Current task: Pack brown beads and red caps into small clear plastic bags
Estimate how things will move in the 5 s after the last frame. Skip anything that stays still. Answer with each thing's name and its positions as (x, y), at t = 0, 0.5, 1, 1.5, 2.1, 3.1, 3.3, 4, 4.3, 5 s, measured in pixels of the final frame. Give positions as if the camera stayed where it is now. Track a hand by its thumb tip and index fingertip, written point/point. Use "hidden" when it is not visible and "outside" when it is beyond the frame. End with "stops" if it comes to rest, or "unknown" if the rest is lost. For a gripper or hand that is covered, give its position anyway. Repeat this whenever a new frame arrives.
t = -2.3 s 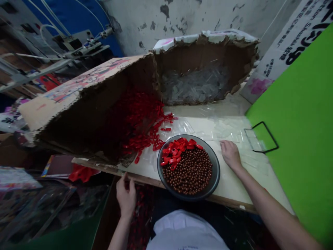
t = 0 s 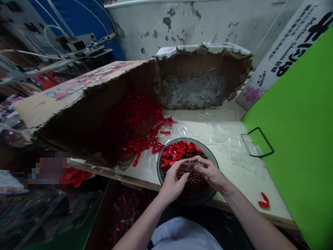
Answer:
small clear plastic case: (190, 167) (189, 161) (180, 161) (183, 167) (174, 168) (179, 168) (181, 169) (184, 172) stops
red plastic cap: hidden hidden hidden hidden hidden (189, 162) (189, 172) (188, 166) stops
left hand: (187, 172)/(189, 160) (188, 164)/(190, 161) (180, 164)/(181, 159) (182, 173)/(184, 165) (174, 169)/(174, 164) (178, 167)/(180, 164) (179, 168)/(181, 165) (182, 171)/(185, 167) (186, 171)/(188, 168) (188, 173)/(191, 171)
right hand: (193, 167)/(188, 161) (193, 166)/(188, 154) (191, 178)/(189, 178) (193, 164)/(190, 162) (202, 155)/(198, 151) (192, 166)/(191, 164) (188, 171)/(188, 170) (189, 166)/(187, 162) (193, 168)/(188, 162) (194, 170)/(189, 164)

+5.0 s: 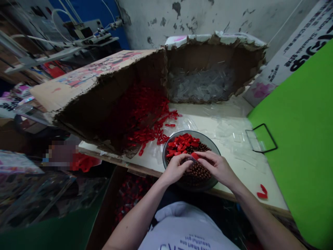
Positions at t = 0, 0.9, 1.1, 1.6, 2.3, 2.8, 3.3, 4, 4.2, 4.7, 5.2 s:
small clear plastic case: (191, 162) (192, 163) (199, 172) (201, 177) (198, 177) (140, 167) hidden hidden hidden hidden hidden
red plastic cap: (195, 156) (195, 155) (205, 166) (206, 171) (204, 174) (141, 161) hidden hidden hidden hidden hidden
left hand: (194, 162)/(196, 160) (195, 160)/(196, 160) (201, 166)/(202, 168) (205, 172)/(206, 174) (203, 172)/(202, 179) (141, 164)/(140, 164) (127, 178)/(120, 173) (180, 160)/(184, 155) stops
right hand: (200, 159)/(194, 154) (202, 161)/(194, 150) (207, 144)/(197, 140) (224, 144)/(208, 136) (203, 144)/(190, 143) (243, 151)/(242, 148) (223, 147)/(224, 139) (225, 144)/(220, 138) (230, 142)/(228, 135) (205, 159)/(197, 158) (199, 159)/(197, 162)

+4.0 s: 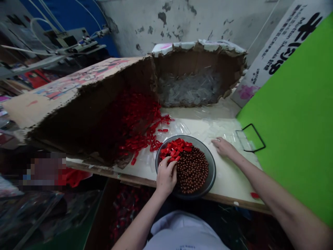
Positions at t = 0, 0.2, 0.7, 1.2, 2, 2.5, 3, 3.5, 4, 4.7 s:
small clear plastic case: hidden hidden hidden hidden (185, 160) (184, 157) (183, 165) (187, 167) (176, 168) (183, 168)
left hand: (173, 168)/(177, 162) (174, 168)/(177, 162) (174, 169)/(178, 163) (174, 169)/(178, 163) (187, 168)/(188, 155) (185, 163)/(184, 152) (181, 170)/(184, 161) (189, 172)/(190, 163) (176, 171)/(177, 165) (184, 169)/(186, 164)
right hand: (217, 146)/(212, 141) (221, 144)/(219, 137) (198, 164)/(190, 164) (192, 164)/(190, 167) (190, 163)/(187, 153) (193, 170)/(190, 167) (193, 159)/(190, 155) (194, 163)/(186, 154) (186, 149)/(188, 147) (193, 166)/(189, 162)

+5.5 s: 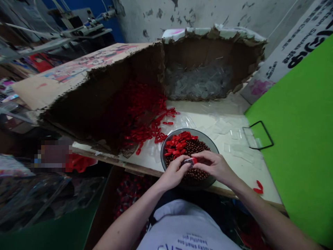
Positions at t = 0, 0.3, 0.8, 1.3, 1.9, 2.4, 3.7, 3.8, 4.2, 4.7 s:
small clear plastic case: (188, 162) (187, 161) (193, 163) (198, 174) (143, 161) hidden hidden hidden hidden hidden
red plastic cap: (194, 160) (193, 159) (198, 157) (205, 173) (146, 155) hidden hidden hidden hidden hidden
small clear plastic case: hidden hidden hidden hidden hidden hidden hidden hidden (196, 159) (195, 152)
left hand: (191, 163)/(194, 162) (190, 162)/(192, 162) (195, 159)/(194, 160) (204, 171)/(203, 174) (146, 159)/(144, 156) (133, 174)/(123, 168) (179, 161)/(183, 154) (179, 161)/(183, 154) (183, 162)/(186, 152) (199, 159)/(194, 146)
right hand: (194, 165)/(191, 157) (192, 164)/(189, 156) (223, 155)/(208, 145) (200, 144)/(180, 144) (230, 143)/(227, 141) (225, 147)/(228, 143) (192, 161)/(188, 164) (193, 163)/(188, 163) (194, 162)/(192, 156) (205, 153)/(201, 144)

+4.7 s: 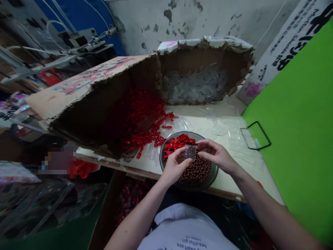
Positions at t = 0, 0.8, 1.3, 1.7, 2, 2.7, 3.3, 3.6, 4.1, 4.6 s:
small clear plastic case: (190, 153) (184, 161) (182, 153) (182, 152) (182, 152) (177, 157) (185, 156) (184, 158) (188, 163) (187, 169)
red plastic cap: hidden hidden hidden hidden hidden (189, 150) (186, 149) (185, 152) (192, 159) (193, 170)
left hand: (194, 160)/(190, 148) (184, 166)/(186, 157) (185, 161)/(183, 149) (185, 161)/(183, 150) (185, 161)/(182, 150) (177, 156)/(177, 155) (186, 156)/(188, 151) (186, 156)/(188, 154) (191, 162)/(193, 161) (194, 168)/(192, 172)
right hand: (199, 154)/(196, 145) (196, 164)/(197, 163) (180, 156)/(178, 153) (180, 158)/(176, 155) (176, 158)/(174, 157) (189, 153)/(192, 151) (192, 153)/(187, 147) (191, 158)/(186, 149) (194, 149)/(186, 145) (186, 149)/(171, 150)

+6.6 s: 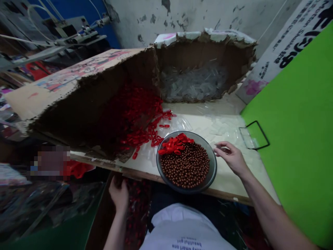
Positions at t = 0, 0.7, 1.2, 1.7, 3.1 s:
small clear plastic case: (214, 149) (200, 156) (189, 162) (184, 154) (169, 161)
left hand: (125, 178)/(118, 174) (172, 162)/(174, 152) (177, 164)/(181, 154) (186, 161)/(184, 148) (169, 164)/(169, 159)
right hand: (215, 149)/(216, 145) (188, 163)/(185, 167) (187, 165)/(185, 160) (193, 166)/(191, 163) (180, 155)/(179, 152)

